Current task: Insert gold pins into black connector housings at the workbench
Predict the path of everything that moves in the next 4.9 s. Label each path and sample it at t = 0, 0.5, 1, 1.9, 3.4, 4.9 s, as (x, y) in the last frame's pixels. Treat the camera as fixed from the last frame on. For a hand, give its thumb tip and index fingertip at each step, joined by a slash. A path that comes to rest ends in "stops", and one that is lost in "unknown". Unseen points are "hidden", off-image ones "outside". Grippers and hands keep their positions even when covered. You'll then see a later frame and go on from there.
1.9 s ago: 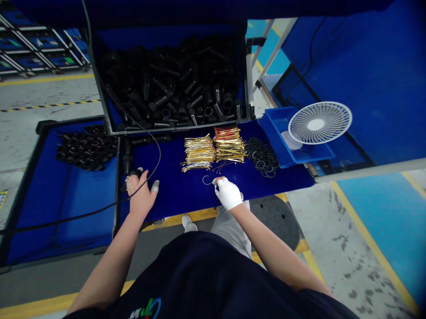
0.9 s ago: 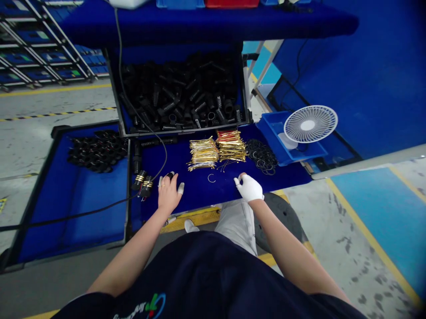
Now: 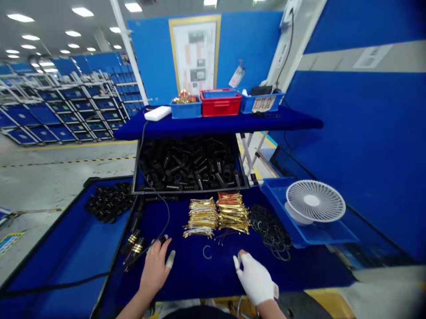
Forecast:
black connector housing: (152, 199) hidden hidden (143, 204) hidden (193, 271)
gold pin with white wire: hidden hidden hidden hidden (203, 205) (210, 253)

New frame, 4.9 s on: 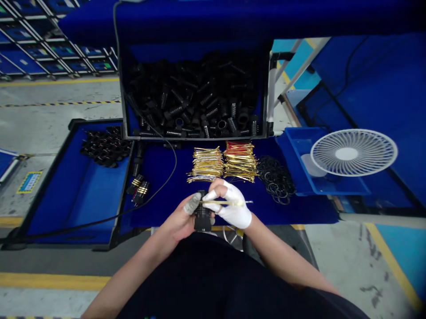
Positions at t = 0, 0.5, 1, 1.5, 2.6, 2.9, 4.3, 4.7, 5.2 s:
black connector housing: (202, 215) (215, 210) (208, 208) (206, 203) (201, 198) (192, 197) (203, 206) (215, 216) (216, 213)
gold pin with white wire: (223, 203) (200, 223) (200, 215) (207, 205) (207, 187) (205, 189) (214, 189) (232, 218) hidden
gold pin with black wire: hidden hidden hidden hidden (232, 160) (259, 160) hidden (233, 202) (202, 230)
left hand: (202, 196)/(209, 201) (209, 202)/(209, 194) (212, 202)/(213, 205) (206, 200)/(206, 204) (192, 185)/(204, 191) (187, 183)/(195, 189) (200, 191)/(205, 192) (211, 206)/(215, 199) (218, 209)/(216, 209)
right hand: (207, 206)/(208, 204) (217, 198)/(220, 202) (226, 204)/(225, 210) (238, 190)/(225, 203) (227, 167)/(227, 166) (267, 151)/(266, 153) unknown

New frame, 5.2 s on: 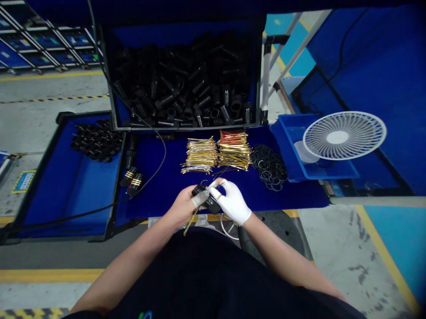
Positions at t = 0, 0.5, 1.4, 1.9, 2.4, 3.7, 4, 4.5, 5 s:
black connector housing: (206, 198) (198, 191) (193, 187) (180, 188) (183, 183) (187, 187) (193, 191) (202, 192) (192, 192)
gold pin with black wire: (193, 215) (193, 201) (178, 176) (178, 175) (184, 173) (193, 171) (209, 173) hidden hidden
gold pin with red wire: hidden hidden hidden (224, 136) (221, 137) hidden (215, 182) (196, 201) (198, 191)
left hand: (208, 194)/(207, 195) (201, 187)/(200, 185) (186, 175)/(189, 177) (170, 171)/(182, 178) (173, 171)/(184, 174) (182, 175)/(189, 172) (193, 185)/(193, 178) (197, 187)/(195, 179) (197, 187)/(196, 187)
right hand: (212, 188)/(213, 191) (247, 170)/(233, 186) (223, 146)/(217, 147) (218, 145)/(212, 145) (216, 142)/(213, 143) unknown

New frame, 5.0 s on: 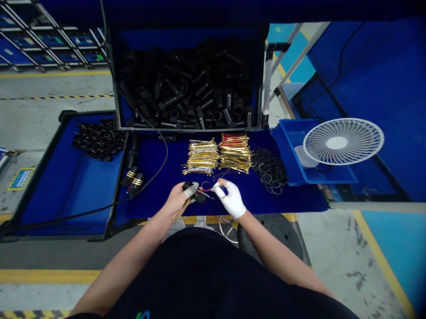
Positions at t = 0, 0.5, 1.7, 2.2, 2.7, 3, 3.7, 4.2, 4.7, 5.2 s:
black connector housing: (195, 192) (198, 193) (197, 187) (196, 164) (201, 164) (203, 167) (195, 181) (212, 189) (214, 188) (219, 187)
gold pin with red wire: (201, 191) (196, 198) (214, 177) (200, 161) (202, 157) (204, 161) (197, 174) (213, 183) (214, 185) (216, 187)
thin black ring clip: hidden hidden hidden hidden hidden hidden hidden (260, 185) (247, 180) (228, 191)
left hand: (201, 187)/(199, 187) (200, 187)/(196, 191) (201, 176)/(195, 173) (195, 147)/(193, 150) (204, 153)/(199, 151) (207, 153)/(201, 153) (202, 163)/(202, 167) (212, 177)/(219, 178) (225, 189)/(217, 174) (231, 194)/(222, 172)
right hand: (219, 186)/(219, 193) (216, 175)/(208, 188) (206, 177)/(207, 179) (199, 174)/(202, 166) (202, 176)/(203, 166) (205, 181)/(207, 168) (256, 192)/(254, 184) (259, 192)/(259, 189) (254, 184)/(251, 180) (236, 196)/(233, 191)

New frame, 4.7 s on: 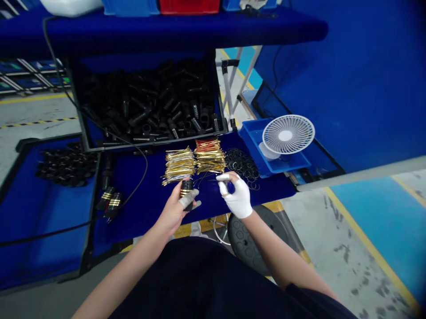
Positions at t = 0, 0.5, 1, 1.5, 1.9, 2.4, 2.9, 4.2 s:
black connector housing: (187, 194) (187, 191) (182, 208) (153, 206) (151, 207) (153, 196) (158, 197) (173, 193)
gold pin with red wire: (186, 191) (186, 193) (182, 215) (155, 200) (154, 204) (157, 197) (162, 199) (174, 190)
thin black ring clip: (216, 181) (199, 194) (187, 204) hidden hidden hidden hidden hidden
thin black ring clip: (185, 194) (185, 194) (185, 194) (185, 194) (185, 194) (173, 189) (175, 192) hidden
left hand: (195, 193)/(189, 180) (199, 196)/(192, 178) (182, 200)/(189, 193) (151, 199)/(160, 197) (150, 198)/(156, 198) (167, 200)/(156, 185) (169, 201)/(167, 183) (178, 188)/(178, 184)
right hand: (222, 183)/(219, 180) (207, 197)/(202, 193) (181, 215)/(179, 203) (178, 190)/(176, 191) (185, 191)/(182, 187) (176, 188)/(172, 188) (174, 198)/(174, 190) (236, 162)/(233, 158)

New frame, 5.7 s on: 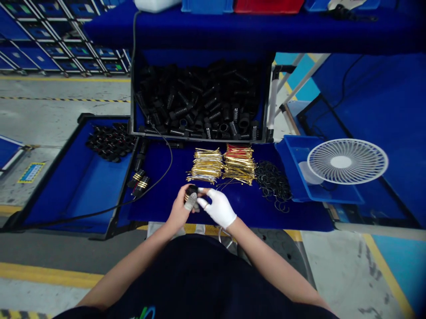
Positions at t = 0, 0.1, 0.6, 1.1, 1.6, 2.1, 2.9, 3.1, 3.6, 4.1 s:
black connector housing: hidden (178, 191) (165, 188) (153, 185) stops
black connector housing: (139, 158) (139, 158) (139, 158) (135, 154) (176, 184) (180, 193) (191, 198) (185, 202) (206, 221) (206, 218)
gold pin with red wire: hidden (175, 192) (164, 187) (154, 183) stops
gold pin with white wire: hidden hidden hidden hidden (204, 162) (211, 174) (206, 196) (205, 194) (227, 214) (223, 217)
right hand: (200, 198)/(197, 190) (204, 187)/(201, 182) (195, 169)/(195, 169) (206, 167)/(203, 164) (203, 164)/(201, 162) (210, 172)/(211, 171) (202, 199)/(206, 204) (223, 192)/(219, 189) (213, 213)/(213, 210) (216, 206)/(220, 209)

